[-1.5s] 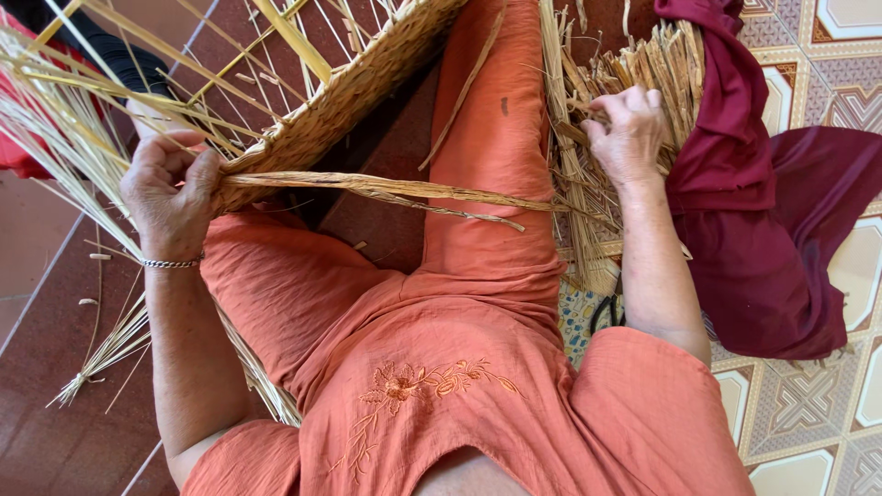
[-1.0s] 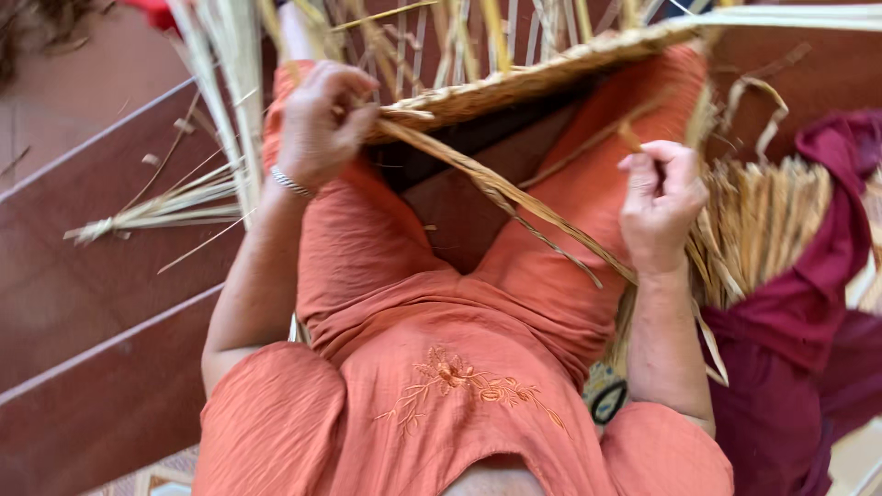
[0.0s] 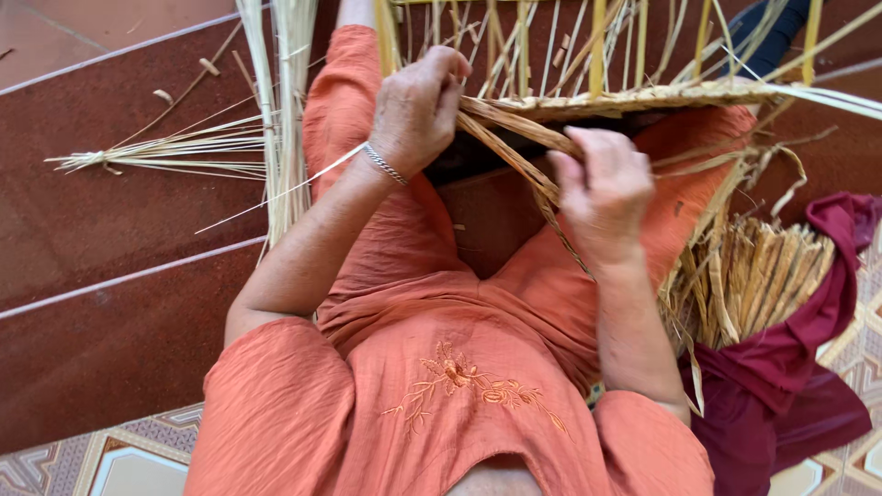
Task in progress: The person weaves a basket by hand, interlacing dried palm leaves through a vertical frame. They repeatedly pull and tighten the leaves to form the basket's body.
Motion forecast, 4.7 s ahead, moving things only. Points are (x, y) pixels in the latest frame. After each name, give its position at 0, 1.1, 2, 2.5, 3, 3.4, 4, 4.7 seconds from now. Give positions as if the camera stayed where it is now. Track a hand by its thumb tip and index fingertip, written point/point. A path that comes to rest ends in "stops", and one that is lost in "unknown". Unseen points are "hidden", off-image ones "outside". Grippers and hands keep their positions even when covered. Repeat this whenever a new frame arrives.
woven basket with upright frame: (586, 85) (509, 88) (521, 86) (529, 88) (560, 103) (583, 98) (525, 98) (584, 90)
dried palm leaf strip: (606, 163) (525, 187) (531, 188) (538, 186) (544, 171) (565, 198) (554, 214) (547, 199)
dried palm leaf strip: hidden hidden hidden hidden hidden hidden (710, 283) (671, 239)
left hand: (454, 79)/(459, 71) (373, 69)/(375, 57) (383, 73)/(384, 66) (402, 74)/(402, 65) (427, 84)/(427, 76) (445, 106)/(441, 105) (419, 104)/(424, 104) (445, 117)/(448, 111)
right hand: (556, 154)/(573, 138) (672, 267)/(676, 268) (697, 249)/(713, 251) (717, 253)/(719, 257) (661, 226)/(665, 229) (719, 273)/(727, 268) (706, 263)/(722, 266) (569, 136)/(581, 138)

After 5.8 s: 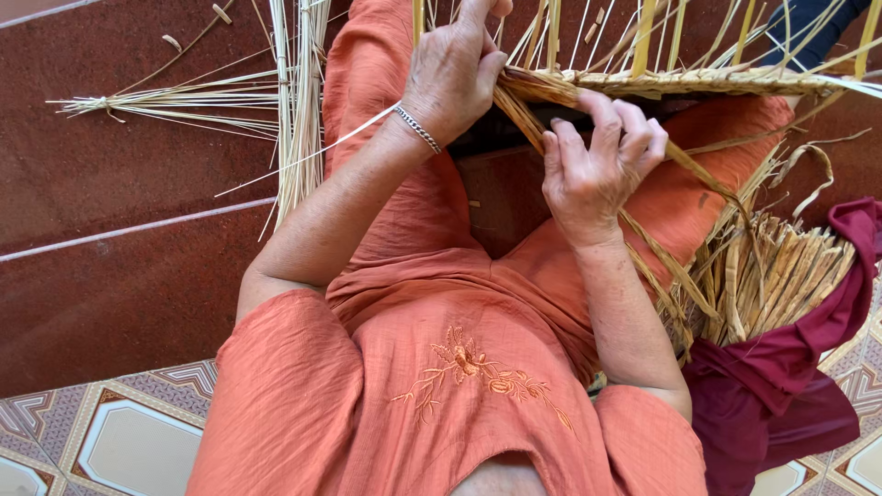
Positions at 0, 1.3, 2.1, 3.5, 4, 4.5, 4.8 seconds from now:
dried palm leaf strip: (682, 161) (711, 173) (694, 121) hidden hidden hidden hidden
left hand: (497, 51)/(501, 5) (498, 118)/(529, 81) (505, 95)/(510, 88) (532, 90)/(542, 78) (539, 86)/(531, 75) (536, 52)/outside (536, 49)/outside
right hand: (538, 124)/(560, 122) (581, 113)/(580, 99) (543, 62)/(598, 50) (661, 92)/(695, 100) (573, 103)/(591, 80) (571, 91)/(586, 92) (571, 116)/(585, 100)

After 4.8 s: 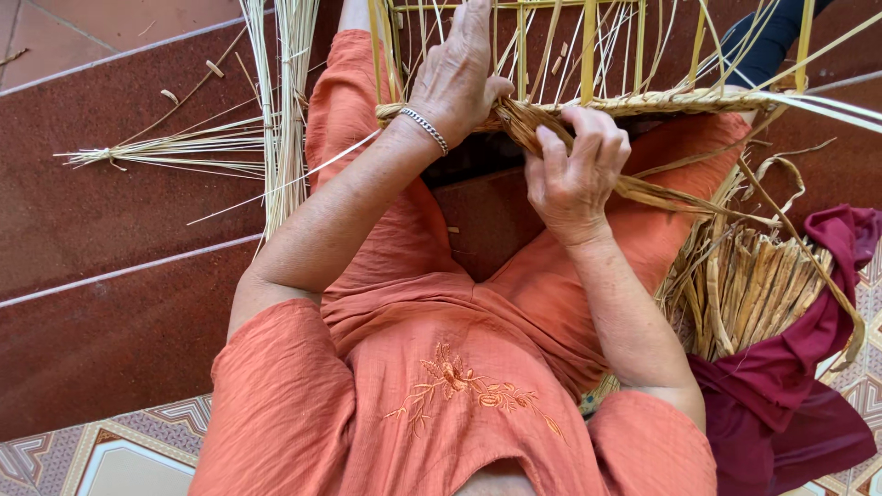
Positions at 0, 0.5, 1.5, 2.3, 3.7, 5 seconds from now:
left hand: (504, 84)/outside (505, 122)/(541, 87) (536, 83)/(519, 75) (536, 110)/(563, 79) (558, 96)/(553, 28) (551, 90)/(543, 80)
right hand: (538, 143)/(547, 128) (621, 141)/(635, 128) (557, 121)/(578, 129) (630, 142)/(653, 140) (650, 216)/(651, 220) (599, 163)/(616, 163)

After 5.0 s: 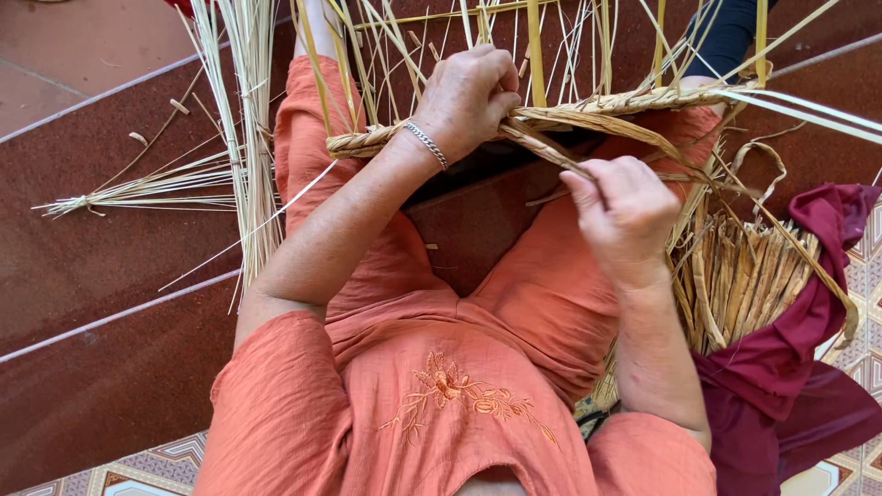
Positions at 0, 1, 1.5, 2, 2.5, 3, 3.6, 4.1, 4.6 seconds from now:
woven basket with upright frame: (537, 96) (537, 92) (530, 92) (535, 84) (533, 94) (532, 95) (544, 87) (509, 76) (533, 68)
left hand: (514, 97)/(504, 89) (509, 91)/(516, 89) (532, 83)/(524, 71) (522, 90)/(520, 86) (513, 125)/(517, 83) (511, 121)/(533, 90) (376, 156)/(357, 153) (293, 59)/(291, 64) (351, 141)/(341, 117)
right hand: (566, 170)/(583, 169) (609, 205)/(619, 195) (594, 57)/(587, 33) (556, 40)/(545, 19) (574, 17)/(563, 26) (588, 127)/(584, 112) (773, 121)/(740, 117) (695, 114)/(699, 107) (700, 109)/(711, 96)

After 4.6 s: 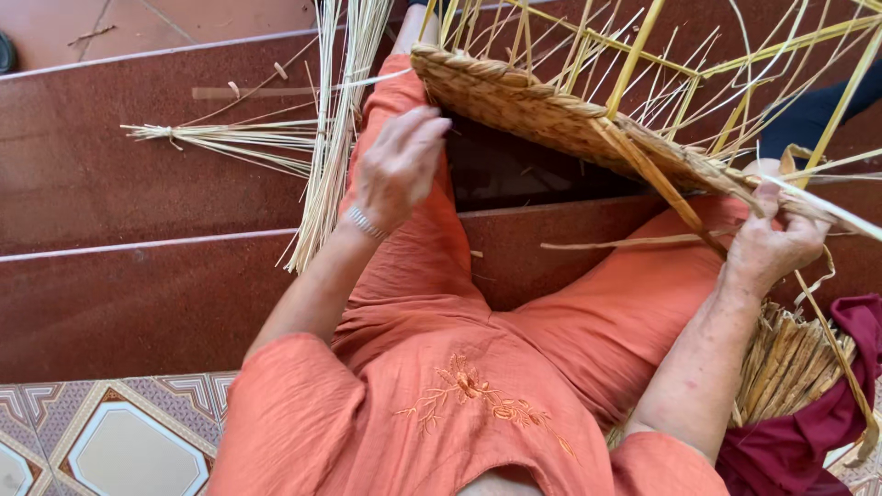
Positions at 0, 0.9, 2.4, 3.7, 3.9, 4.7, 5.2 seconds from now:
woven basket with upright frame: (606, 117) (600, 114) (593, 106) (597, 105) (597, 101) (590, 105) (560, 101)
left hand: (439, 137)/(441, 113) (508, 82)/(522, 75) (636, 114)/(636, 111) (628, 158)/(632, 127) (622, 134)/(644, 122) (636, 123)/(620, 116) (612, 87)/(620, 73)
right hand: (762, 193)/(775, 184) (749, 180)/(758, 185) (645, 169)/(658, 149) (682, 165)/(688, 166) (682, 165)/(691, 167) (644, 118)/(668, 140) (663, 228)/(656, 242)

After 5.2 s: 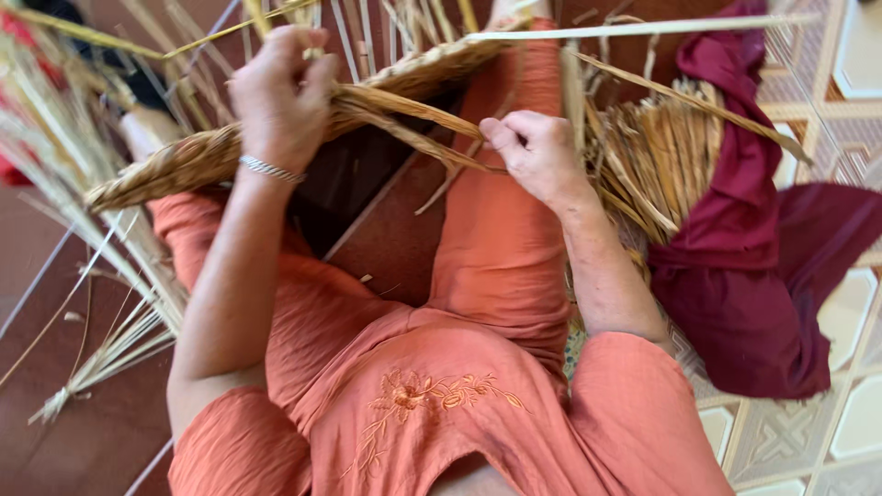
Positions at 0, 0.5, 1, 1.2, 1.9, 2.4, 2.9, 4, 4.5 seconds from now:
woven basket with upright frame: (303, 103) (301, 95) (300, 100) (313, 100) (327, 92) (326, 89) (324, 89) (320, 88) (329, 90)
dried palm leaf strip: hidden (696, 115) (620, 148) (578, 113) (548, 54) (549, 53) (580, 89) (568, 123) (585, 137)
left hand: (326, 56)/(317, 40) (300, 61)/(300, 61) (324, 93)/(316, 91) (341, 111)/(339, 109) (361, 59)/(332, 14) (385, 45)/(392, 41) (424, 98)/(397, 76) (379, 90)/(378, 84) (379, 47)/(371, 17)
right hand: (486, 126)/(495, 138) (604, 59)/(603, 54) (473, 137)/(489, 134) (407, 104)/(427, 99) (406, 84)/(418, 73) (426, 112)/(433, 93) (449, 61)/(456, 54) (396, 51)/(426, 49) (501, 70)/(515, 67)

